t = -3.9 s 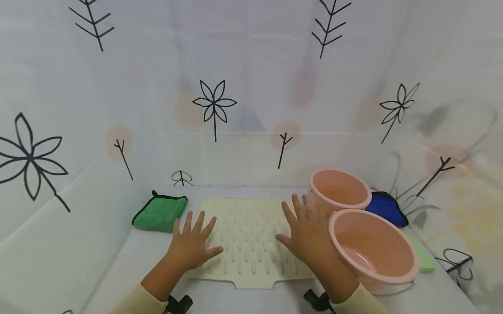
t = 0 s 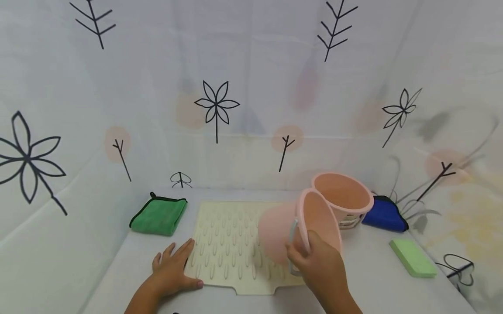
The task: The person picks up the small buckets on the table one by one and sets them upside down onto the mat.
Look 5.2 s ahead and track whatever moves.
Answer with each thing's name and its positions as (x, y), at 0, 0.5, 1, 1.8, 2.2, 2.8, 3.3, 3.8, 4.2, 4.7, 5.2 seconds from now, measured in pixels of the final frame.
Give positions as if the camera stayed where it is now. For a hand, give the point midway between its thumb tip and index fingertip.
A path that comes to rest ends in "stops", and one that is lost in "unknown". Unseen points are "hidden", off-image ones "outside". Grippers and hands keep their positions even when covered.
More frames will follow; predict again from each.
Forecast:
small pink plastic bucket: (300, 230) (268, 226) (263, 229) (260, 236) (254, 237) (248, 234) (242, 230) (236, 226) (221, 224) (197, 216) (178, 212)
right hand: (303, 251) (286, 253) (282, 251) (281, 251) (275, 257) (274, 262) (280, 256) (297, 245) (307, 259) (311, 264) (314, 265)

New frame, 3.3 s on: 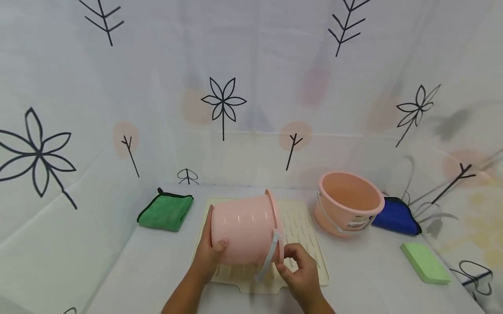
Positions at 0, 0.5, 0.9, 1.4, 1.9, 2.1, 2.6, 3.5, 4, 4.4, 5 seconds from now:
small pink plastic bucket: (247, 230) (241, 225) (226, 223) (203, 214) (184, 210) (185, 208) (210, 218) (226, 227) stops
left hand: (227, 221) (220, 219) (206, 215) (183, 205) (162, 197) (164, 192) (199, 196) (242, 208) (247, 204) (247, 200) (199, 207)
right hand: (285, 258) (303, 246) (313, 260) (317, 265) (320, 267) (320, 266) (320, 264) (317, 269) unknown

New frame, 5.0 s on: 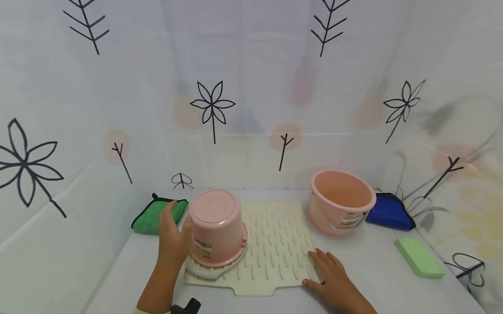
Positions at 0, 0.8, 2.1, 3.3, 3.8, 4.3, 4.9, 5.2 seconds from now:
left hand: (190, 210) (206, 254) (208, 262) unknown

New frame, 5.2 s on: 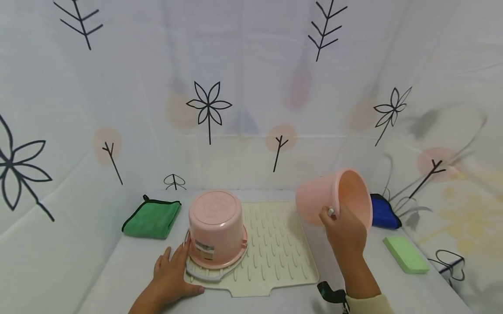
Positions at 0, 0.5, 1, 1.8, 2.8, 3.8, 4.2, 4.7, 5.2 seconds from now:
small pink plastic bucket: (335, 201) (319, 211) (309, 223) (304, 227) (305, 226) (304, 229) (304, 231) (302, 229) (298, 226)
right hand: (338, 215) (343, 225) (337, 237) (334, 238) (336, 235) (336, 237) (336, 238) (334, 238) (341, 235)

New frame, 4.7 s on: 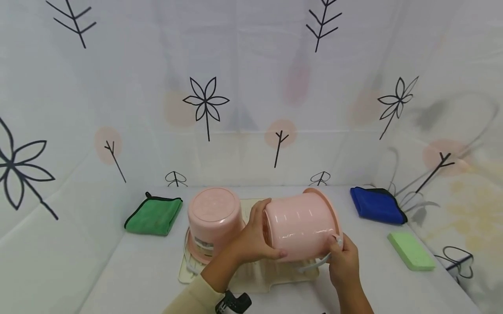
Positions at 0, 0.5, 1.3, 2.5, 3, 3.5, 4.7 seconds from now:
small pink plastic bucket: (301, 227) (297, 224) (290, 212) (276, 235) (278, 233) (280, 225) hidden
left hand: (286, 225) (281, 225) (272, 215) (278, 210) (293, 210) (308, 212) unknown
right hand: (335, 236) (341, 233) (326, 260) (316, 265) stops

